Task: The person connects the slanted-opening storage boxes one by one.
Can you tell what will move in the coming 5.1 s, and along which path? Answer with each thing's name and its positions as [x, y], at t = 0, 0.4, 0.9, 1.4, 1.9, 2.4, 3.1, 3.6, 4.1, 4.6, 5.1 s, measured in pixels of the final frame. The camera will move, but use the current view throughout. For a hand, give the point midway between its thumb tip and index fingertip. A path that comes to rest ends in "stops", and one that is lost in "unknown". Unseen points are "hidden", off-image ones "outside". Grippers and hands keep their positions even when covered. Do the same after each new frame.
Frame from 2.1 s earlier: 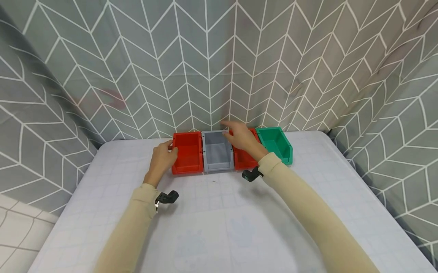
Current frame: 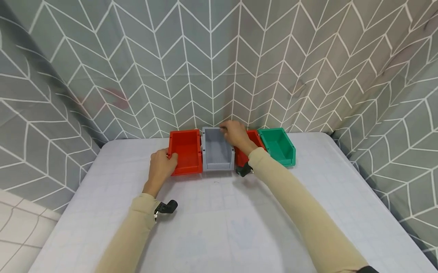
red storage box: [185, 152] [183, 154] [183, 161] [186, 174] [192, 191] [196, 209] [197, 213] stops
gray storage box: [218, 149] [220, 147] [228, 157] [236, 169] [241, 184] [246, 195] [243, 203] [241, 204] stops
left hand: [170, 156] [168, 155] [167, 161] [169, 173] [175, 190] [178, 208] [183, 192] stops
right hand: [218, 128] [222, 125] [227, 131] [236, 141] [239, 154] [243, 164] [240, 173] [238, 174] [237, 175] [236, 176] [227, 180]

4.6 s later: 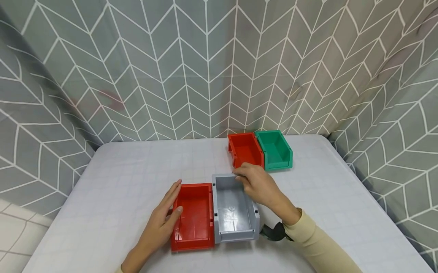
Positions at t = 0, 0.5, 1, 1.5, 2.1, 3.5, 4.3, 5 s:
right hand: [232, 178] [224, 183] [211, 201] stops

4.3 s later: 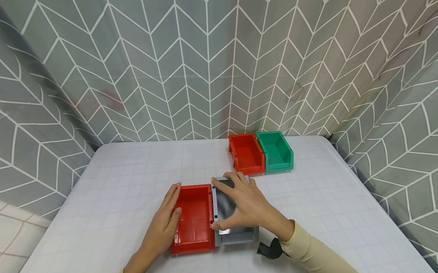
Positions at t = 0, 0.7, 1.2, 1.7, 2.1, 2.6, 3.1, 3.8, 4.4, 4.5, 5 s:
red storage box: [192, 218] [193, 218] [192, 218] [193, 219] [193, 219] [193, 219] [192, 220] [185, 222] [179, 221] stops
gray storage box: [235, 211] [235, 211] [235, 212] [235, 212] [235, 213] [234, 215] [234, 216] [227, 218] [220, 216] stops
left hand: [178, 198] [178, 198] [178, 198] [178, 198] [178, 198] [178, 198] [178, 199] [171, 200] [165, 200] stops
right hand: [209, 203] [209, 204] [209, 205] [209, 205] [209, 206] [209, 209] [209, 210] [226, 162] [242, 135] [243, 137] [246, 140]

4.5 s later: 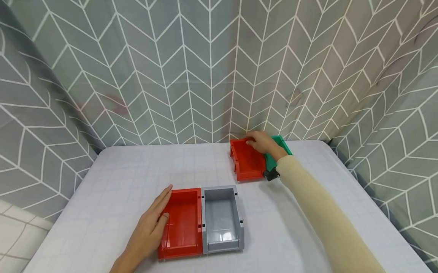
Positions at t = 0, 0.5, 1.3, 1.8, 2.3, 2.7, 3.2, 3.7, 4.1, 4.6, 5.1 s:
red storage box: [248, 159] [249, 162] [253, 156] [255, 157] [258, 164] [262, 168] [264, 176] [264, 185] [265, 194] [265, 198] [264, 201]
right hand: [244, 141] [247, 143] [251, 135] [252, 134] [253, 138] [256, 141] [259, 148] [260, 157] [260, 165] [259, 169] [259, 172]

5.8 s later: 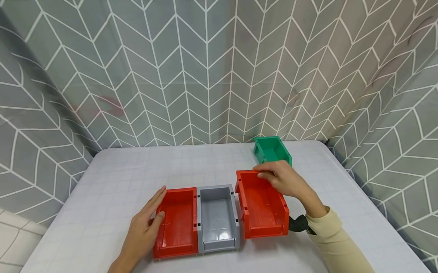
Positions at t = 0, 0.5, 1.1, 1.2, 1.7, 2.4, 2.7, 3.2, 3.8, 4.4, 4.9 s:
right hand: [256, 175] [253, 177] [252, 179] [252, 179] [247, 193] [235, 202] stops

